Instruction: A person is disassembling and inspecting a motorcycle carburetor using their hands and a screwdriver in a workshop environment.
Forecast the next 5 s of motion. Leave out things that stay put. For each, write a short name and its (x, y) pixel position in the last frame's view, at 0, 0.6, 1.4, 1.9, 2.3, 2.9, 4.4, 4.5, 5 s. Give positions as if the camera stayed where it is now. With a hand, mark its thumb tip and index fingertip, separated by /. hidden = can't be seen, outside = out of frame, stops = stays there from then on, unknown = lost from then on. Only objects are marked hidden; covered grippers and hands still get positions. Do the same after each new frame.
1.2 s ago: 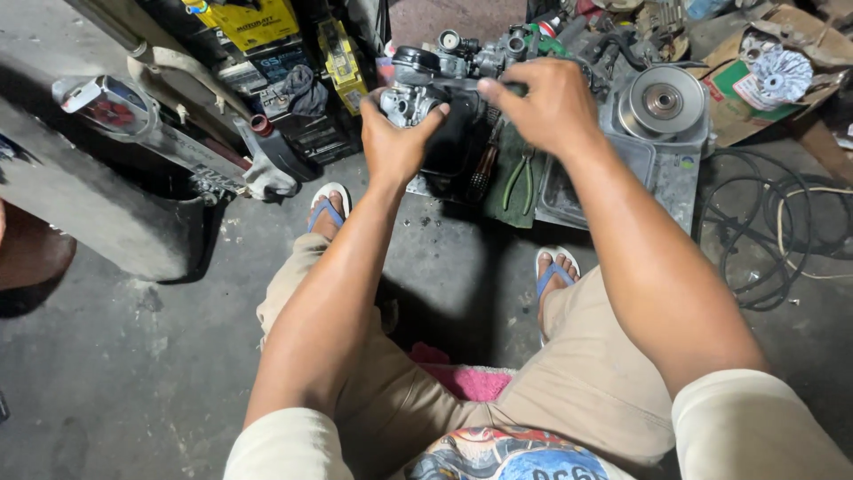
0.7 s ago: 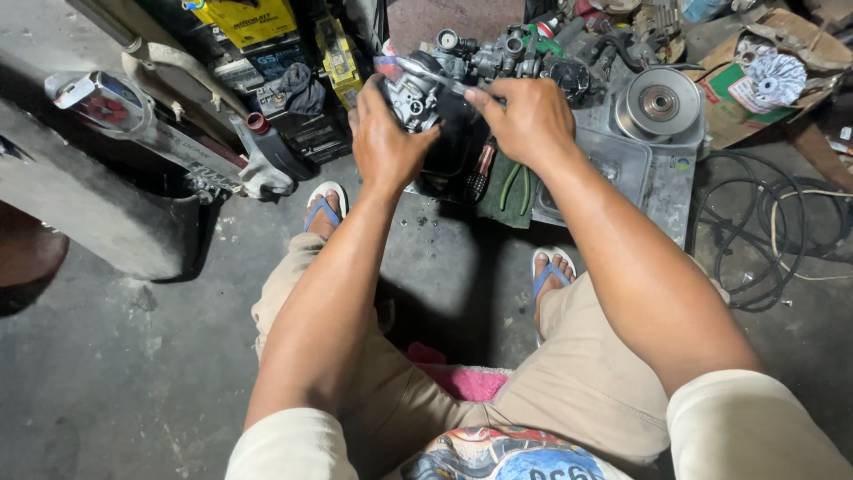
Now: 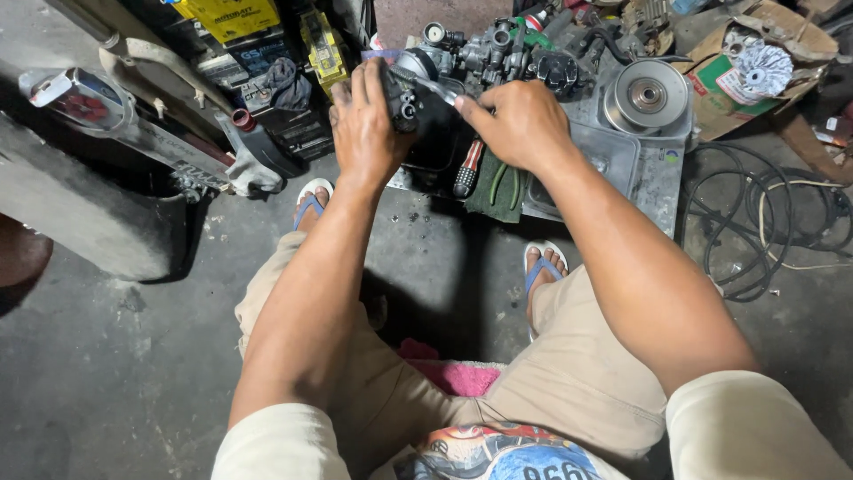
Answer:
silver motorcycle carburetor with black cap: (403, 91) (382, 73) (387, 70) (397, 88) (386, 90) (386, 87) (379, 83) stops
small dark-handled cleaning brush: (436, 89) (452, 72) (464, 146) (476, 65) (480, 46) (457, 56) (444, 74) (443, 85) (452, 78)
left hand: (404, 125)/(370, 59) (399, 118)/(348, 53) (417, 106)/(351, 52) (361, 76)/(396, 83) (334, 70)/(401, 71) (334, 74)/(401, 74) (325, 71)/(393, 70) stops
right hand: (463, 104)/(486, 116) (476, 83)/(496, 94) (485, 152)/(486, 143) (500, 69)/(529, 73) (504, 54)/(535, 77) (478, 65)/(499, 75) (465, 80)/(490, 89) (465, 95)/(489, 92) (471, 83)/(503, 71)

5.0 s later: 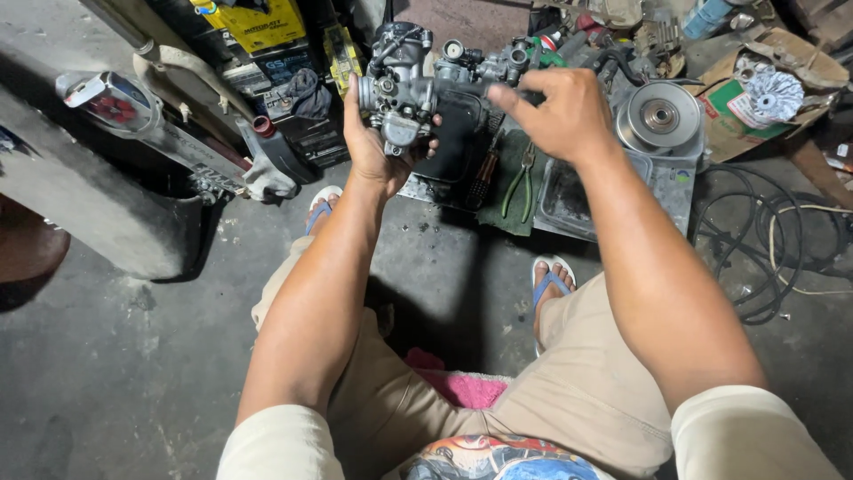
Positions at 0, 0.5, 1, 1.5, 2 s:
silver motorcycle carburetor with black cap: (399, 89) (381, 83) (396, 81) (386, 76) (378, 76)
small dark-handled cleaning brush: (472, 88) (490, 80) (466, 102) (469, 94) (455, 113)
left hand: (347, 78)/(417, 79) (333, 76)/(383, 60) (353, 77)/(404, 77) (377, 75)/(405, 85) (370, 77)/(401, 76)
right hand: (491, 93)/(521, 83) (512, 87)/(537, 89) (488, 109)/(516, 109) (492, 99)/(526, 123) (477, 117)/(511, 105)

